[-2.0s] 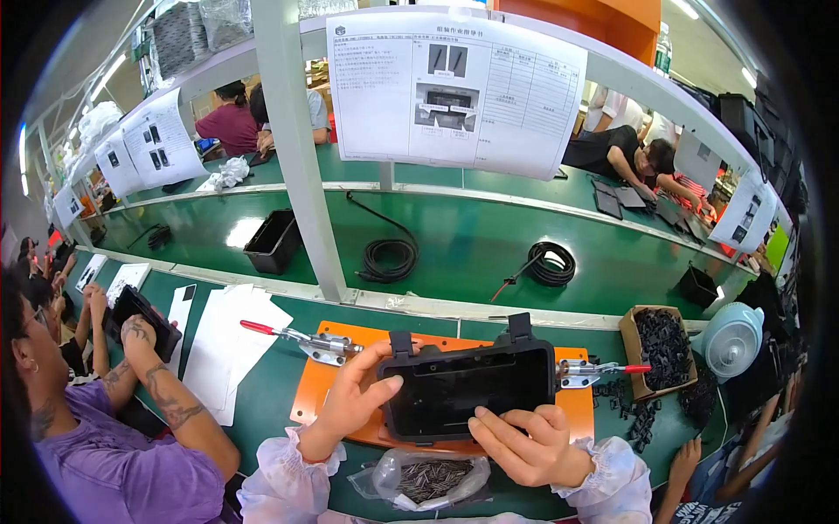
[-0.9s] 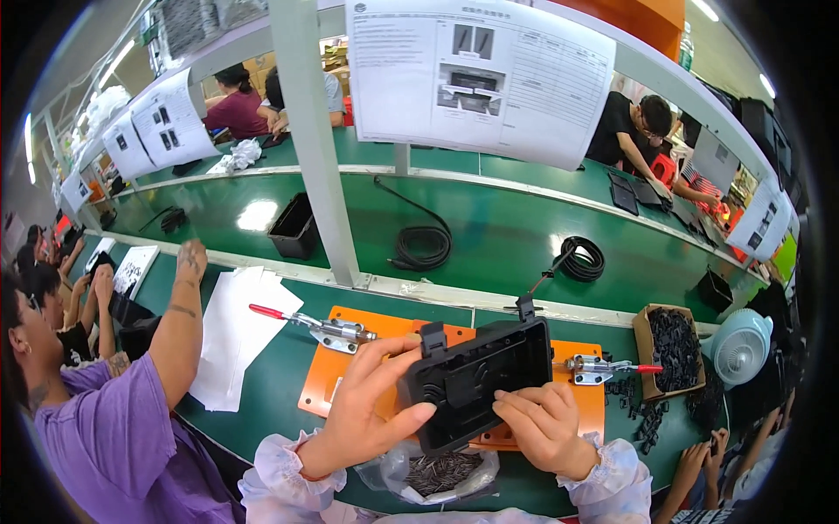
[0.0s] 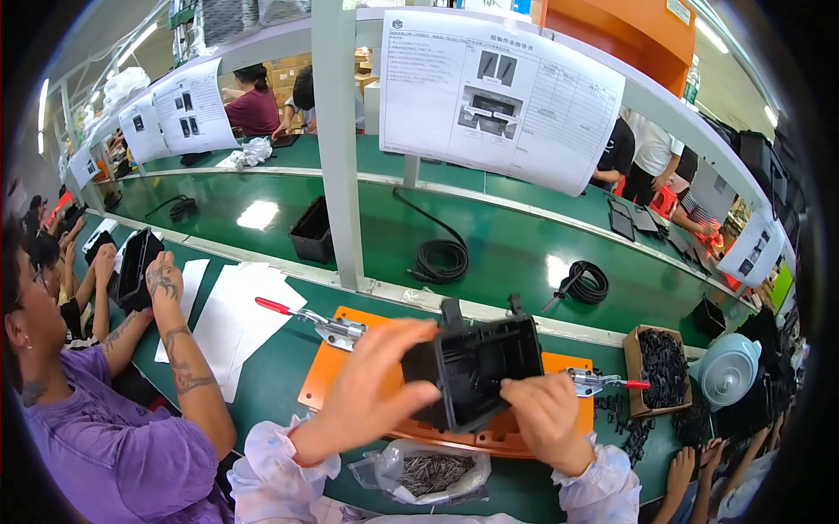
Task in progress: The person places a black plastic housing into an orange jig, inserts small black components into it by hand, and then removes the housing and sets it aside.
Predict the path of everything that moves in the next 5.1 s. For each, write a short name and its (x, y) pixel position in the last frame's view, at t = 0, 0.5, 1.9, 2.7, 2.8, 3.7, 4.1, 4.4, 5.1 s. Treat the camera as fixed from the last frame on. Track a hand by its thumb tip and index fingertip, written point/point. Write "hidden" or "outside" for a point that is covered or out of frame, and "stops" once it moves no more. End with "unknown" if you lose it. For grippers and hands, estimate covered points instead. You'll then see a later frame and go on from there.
black plastic housing: (475, 372) (516, 252) (588, 275) stops
black plastic housing: (312, 231) (312, 231) (511, 375) (477, 393) (477, 394) (467, 399) stops
small black latch clip: hidden hidden hidden hidden (596, 422) (623, 414) (624, 403) (618, 404) (607, 401)
left hand: (440, 398)/(429, 337) (380, 251)/(376, 237) (429, 416)/(457, 401) (423, 423)/(441, 412) (425, 430)/(442, 414) (424, 492)/(426, 486) (416, 487)/(427, 482) (416, 360)/(420, 353) (403, 363)/(408, 356)
right hand: (515, 408)/(509, 389) (523, 263)/(527, 255) (649, 404)/(655, 397) (582, 423)/(593, 410) (584, 426)/(596, 412) (620, 418)/(624, 412) (619, 407)/(627, 399) (612, 409)/(621, 399) (604, 411)/(613, 399)

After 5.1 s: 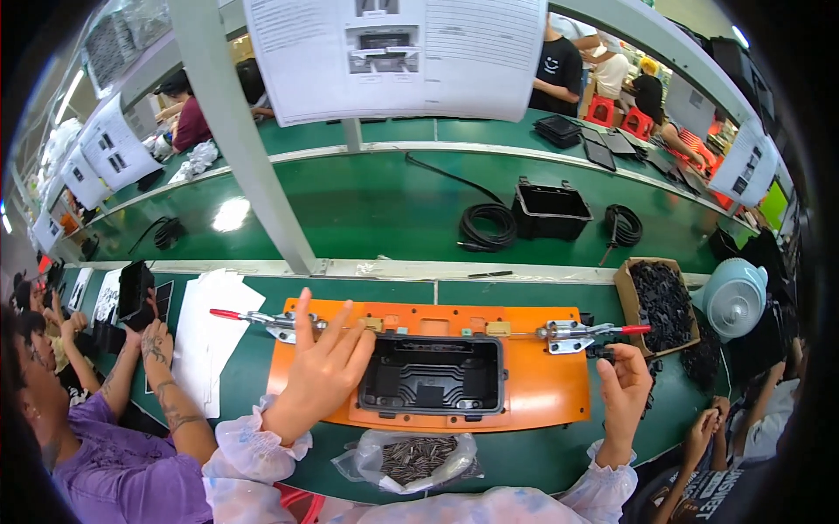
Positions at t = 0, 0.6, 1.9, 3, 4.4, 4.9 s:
small black latch clip: (600, 352) (579, 363) (491, 297) (427, 324) (388, 319) (388, 319)
small black latch clip: hidden hidden hidden hidden (434, 333) (491, 320)
left hand: (359, 347)/(362, 340) (475, 336)/(483, 329) (389, 325)/(396, 309) (362, 306)/(361, 303) (380, 358)/(398, 338) (373, 351)/(390, 336)
right hand: (599, 364)/(608, 350) (568, 374)/(575, 358) (496, 306)/(487, 283) (439, 298)/(442, 294) (438, 337)/(441, 318) (503, 323)/(488, 313)

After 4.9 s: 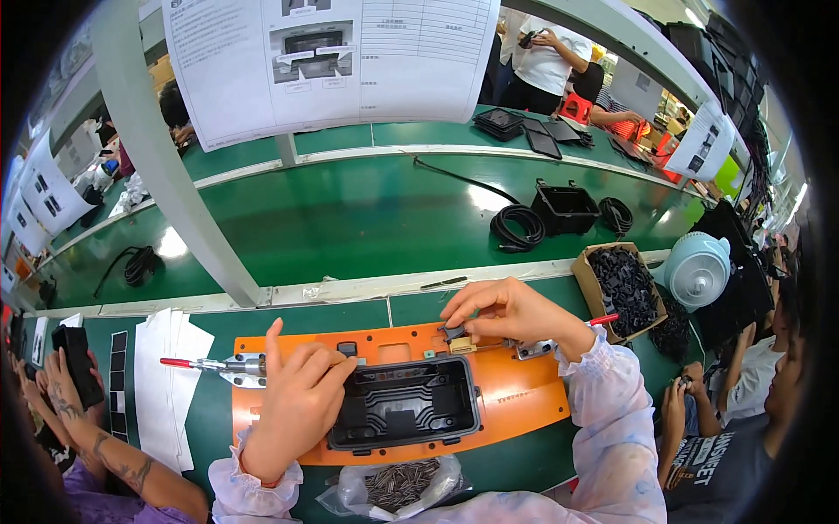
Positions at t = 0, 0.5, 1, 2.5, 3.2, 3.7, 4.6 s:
small black latch clip: (455, 333) (439, 342) (437, 339) (440, 341) hidden hidden hidden
left hand: (336, 383)/(351, 365) (372, 377)/(400, 355) (414, 381)/(435, 353) (421, 371)/(443, 355) (409, 375)/(442, 340) (183, 354)/(150, 340) (291, 356)/(294, 339)
right hand: (467, 334)/(451, 326) (444, 336)/(424, 335) (443, 340)/(414, 328) (615, 298)/(605, 291) (481, 348)/(466, 301) (391, 400)/(360, 367) (389, 394)/(353, 367)

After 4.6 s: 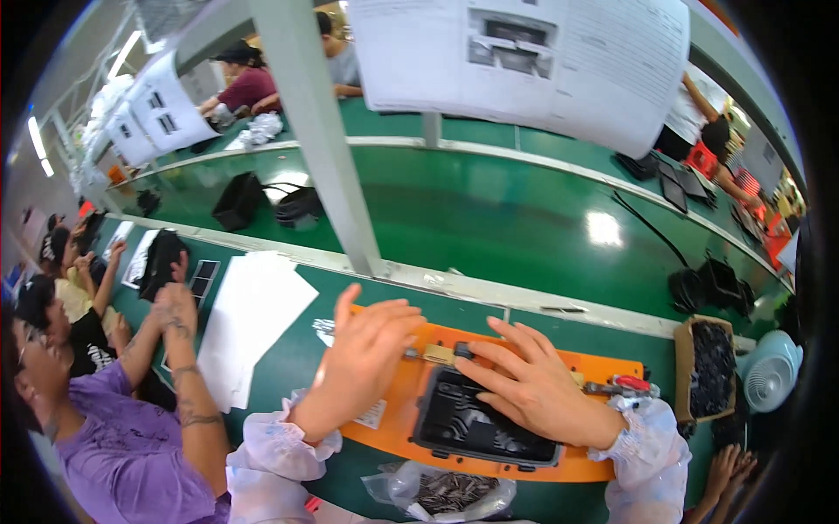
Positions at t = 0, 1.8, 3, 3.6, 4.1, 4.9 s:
black plastic housing: (485, 419) (487, 416) (492, 412) (489, 410) (488, 432) (514, 408)
small black latch clip: (464, 350) (464, 350) (464, 350) (464, 350) (436, 358) (456, 346)
small black latch clip: hidden (551, 369) (551, 369) (551, 369) (575, 373) (574, 356)
left hand: (406, 335)/(416, 321) (448, 504)/(460, 494) (446, 499)/(460, 492) (439, 496)/(452, 488) (446, 494)/(460, 486) (449, 493)/(458, 487)
right hand: (484, 400)/(462, 365) (488, 474)/(485, 451) (486, 466)/(487, 446) (472, 468)/(473, 441) (495, 503)/(495, 475) (513, 473)/(510, 451)

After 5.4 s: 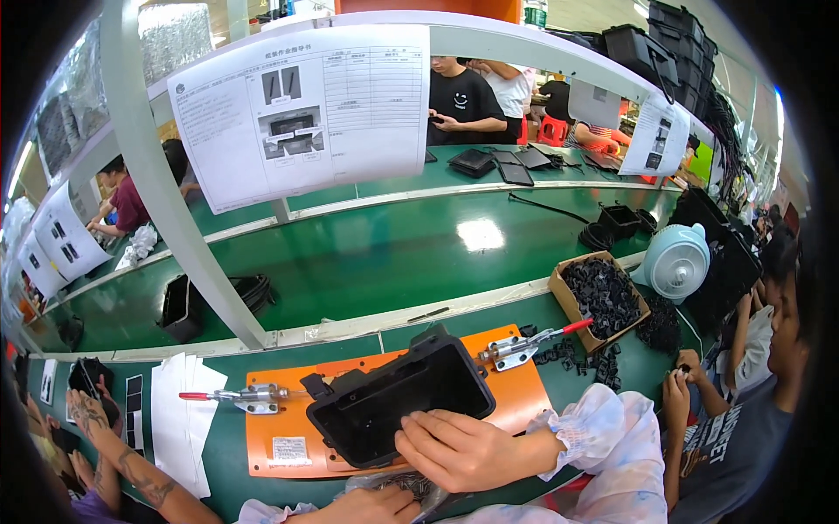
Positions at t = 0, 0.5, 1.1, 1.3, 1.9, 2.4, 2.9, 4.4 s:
black plastic housing: (400, 400) (419, 386) (411, 391) (408, 384) (411, 345) (409, 263) (408, 254) (457, 252)
small black latch clip: (315, 385) (317, 379) (339, 360) (347, 343) (377, 285) hidden hidden hidden
small black latch clip: (427, 337) (442, 329) (460, 320) (455, 306) (469, 272) hidden hidden hidden
left hand: (403, 520)/(409, 509) (396, 520)/(404, 508) (344, 495)/(349, 488) (313, 444)/(307, 431) (312, 387)/(317, 375) (330, 389)/(336, 380) (325, 398)/(333, 385) (426, 374)/(434, 364)
right hand: (427, 461)/(409, 434) (425, 457)/(415, 427) (445, 445)/(428, 425) (453, 432)/(431, 416) (470, 368)/(451, 358) (413, 268)/(408, 260) (415, 266)/(410, 257) (576, 349)/(577, 343)

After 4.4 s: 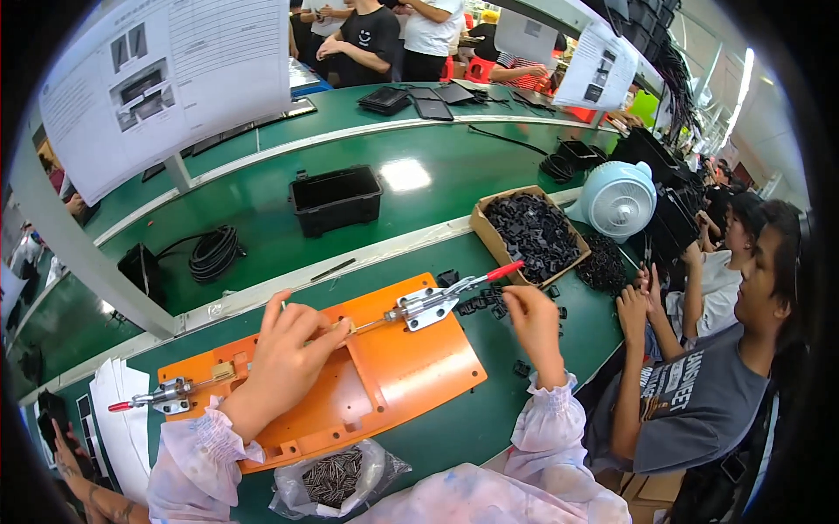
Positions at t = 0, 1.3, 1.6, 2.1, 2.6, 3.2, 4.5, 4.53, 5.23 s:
black plastic housing: (140, 272) (150, 263) (176, 245) (288, 391) (282, 389) (301, 399) stops
small black latch clip: hidden (483, 302) (516, 288) (419, 315) (354, 285) (275, 299) (249, 354) stops
small black latch clip: hidden hidden hidden hidden hidden hidden (287, 304) (293, 300) (328, 291)
left hand: (333, 341)/(340, 330) (175, 279)/(164, 267) (177, 260)/(164, 256) (261, 465)/(259, 429) (276, 461)/(285, 429) (311, 468)/(300, 422) (257, 397)/(259, 373) (258, 396)/(260, 373) (249, 389)/(255, 368)
right hand: (508, 296)/(508, 288) (492, 303)/(488, 298) (521, 278)/(513, 271) (419, 309)/(415, 301) (357, 281)/(360, 277) (269, 299)/(275, 294) (281, 309)/(272, 303) (290, 300)/(280, 300) (332, 287)/(316, 285)

